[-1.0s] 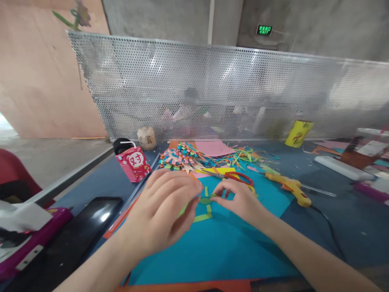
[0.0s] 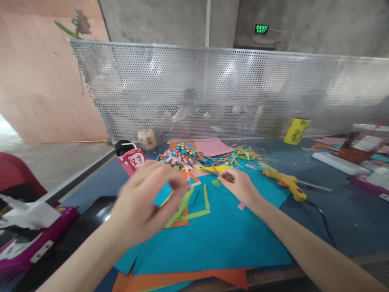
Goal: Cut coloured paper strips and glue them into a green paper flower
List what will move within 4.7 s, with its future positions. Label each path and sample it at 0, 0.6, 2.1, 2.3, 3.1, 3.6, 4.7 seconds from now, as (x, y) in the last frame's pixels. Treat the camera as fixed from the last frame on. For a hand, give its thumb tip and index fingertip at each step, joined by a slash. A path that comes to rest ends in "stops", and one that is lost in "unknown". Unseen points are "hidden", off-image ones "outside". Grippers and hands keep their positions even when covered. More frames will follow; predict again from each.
yellow hot glue gun: (288, 182) (288, 182) (285, 177) (278, 169) (212, 165) (213, 166) (210, 169)
green paper strip: (195, 215) (198, 214) (225, 199) (209, 173) (179, 168) (180, 168) (182, 170)
right hand: (220, 178)/(220, 179) (213, 209)/(200, 206) (276, 179)/(291, 184) (279, 168)/(288, 177) (223, 174)/(225, 170) (225, 175)/(224, 172) (222, 178)/(222, 174)

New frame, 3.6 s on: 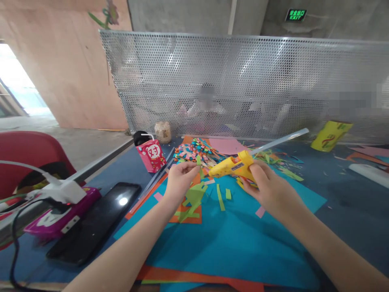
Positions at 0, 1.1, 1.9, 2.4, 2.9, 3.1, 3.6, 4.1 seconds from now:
yellow hot glue gun: (236, 165) (232, 168) (304, 180) (313, 192) stops
green paper strip: (199, 164) (200, 165) (202, 164) (204, 167) (205, 169) (208, 168) (207, 171) (214, 176)
left hand: (203, 166)/(201, 168) (203, 167)/(200, 168) (205, 166)/(203, 167) (207, 169)/(205, 171) (207, 169)/(204, 172) (211, 170)/(208, 172) (209, 170)/(205, 172) (218, 176)/(212, 181)
right hand: (246, 177)/(245, 173) (243, 179)/(242, 174) (296, 184)/(300, 188) (236, 200)/(230, 188) (231, 196)/(226, 189) (233, 185)/(228, 185) (227, 182)/(230, 178) (227, 190)/(230, 187)

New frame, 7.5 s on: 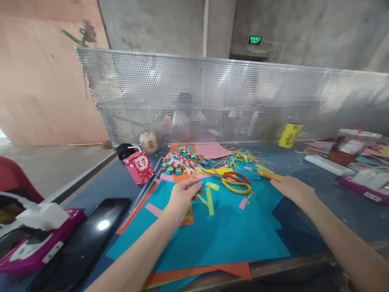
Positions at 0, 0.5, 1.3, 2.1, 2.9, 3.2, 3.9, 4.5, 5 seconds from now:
yellow hot glue gun: (257, 176) (235, 170) (233, 174) (236, 175) (233, 176) (233, 176) (235, 176) (250, 168) (259, 171)

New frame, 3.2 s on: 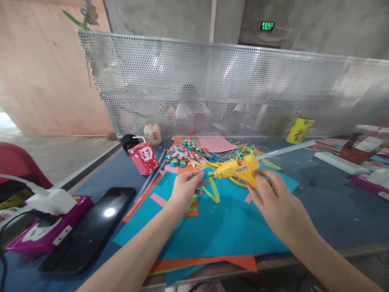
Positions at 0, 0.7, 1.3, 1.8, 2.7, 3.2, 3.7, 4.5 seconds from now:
yellow hot glue gun: (240, 169) (243, 169) (260, 161) (272, 166) (289, 172) stops
left hand: (205, 173)/(205, 174) (205, 173)/(205, 174) (205, 173)/(203, 173) (207, 173)/(203, 176) (213, 185)/(222, 170) (219, 191)/(227, 173) (219, 190)/(225, 165) (217, 183)/(217, 177)
right hand: (252, 185)/(253, 178) (255, 186)/(256, 178) (265, 179)/(271, 169) (260, 172)/(263, 162) (225, 181)/(228, 182) (239, 188)/(231, 185) (237, 188)/(230, 185) (229, 184)/(230, 182)

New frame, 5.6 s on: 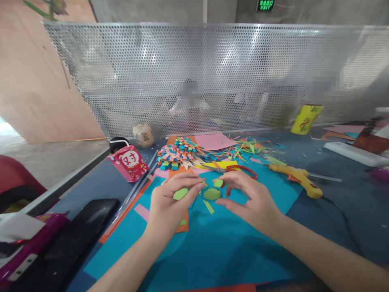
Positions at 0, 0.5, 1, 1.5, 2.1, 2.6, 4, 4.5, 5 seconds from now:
small green paper circle: (211, 195) (209, 196) (208, 198) (221, 188) (211, 194) (211, 202) (214, 193) (211, 198) (210, 200)
left hand: (202, 187)/(204, 184) (201, 183)/(203, 181) (203, 185)/(201, 180) (195, 177)/(203, 180) (208, 191)/(207, 181) (210, 197)/(209, 183) (202, 181)/(199, 170) (203, 181)/(203, 178) (206, 184)/(202, 178)
right hand: (217, 200)/(219, 186) (216, 199)/(224, 199) (215, 202)/(224, 200) (229, 190)/(224, 192) (231, 204)/(219, 195) (228, 213)/(217, 204) (218, 194)/(223, 196) (214, 199)/(221, 197) (213, 202)/(220, 199)

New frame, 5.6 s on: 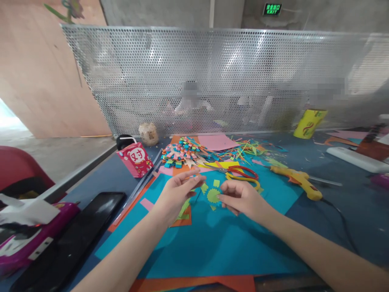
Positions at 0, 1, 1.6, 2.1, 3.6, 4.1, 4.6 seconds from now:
small green paper circle: (213, 195) (214, 198) (209, 210) (213, 210) (215, 176) (200, 165) (197, 165)
left hand: (203, 177)/(202, 172) (214, 191)/(206, 170) (218, 197)/(211, 177) (231, 232)/(226, 186) (211, 184)/(207, 184) (198, 175)/(195, 177) (196, 173)/(194, 176)
right hand: (216, 196)/(224, 196) (222, 196)/(217, 191) (238, 174)/(238, 179) (240, 150)/(240, 155) (219, 176)/(219, 176) (213, 209)/(206, 200) (210, 211)/(204, 210)

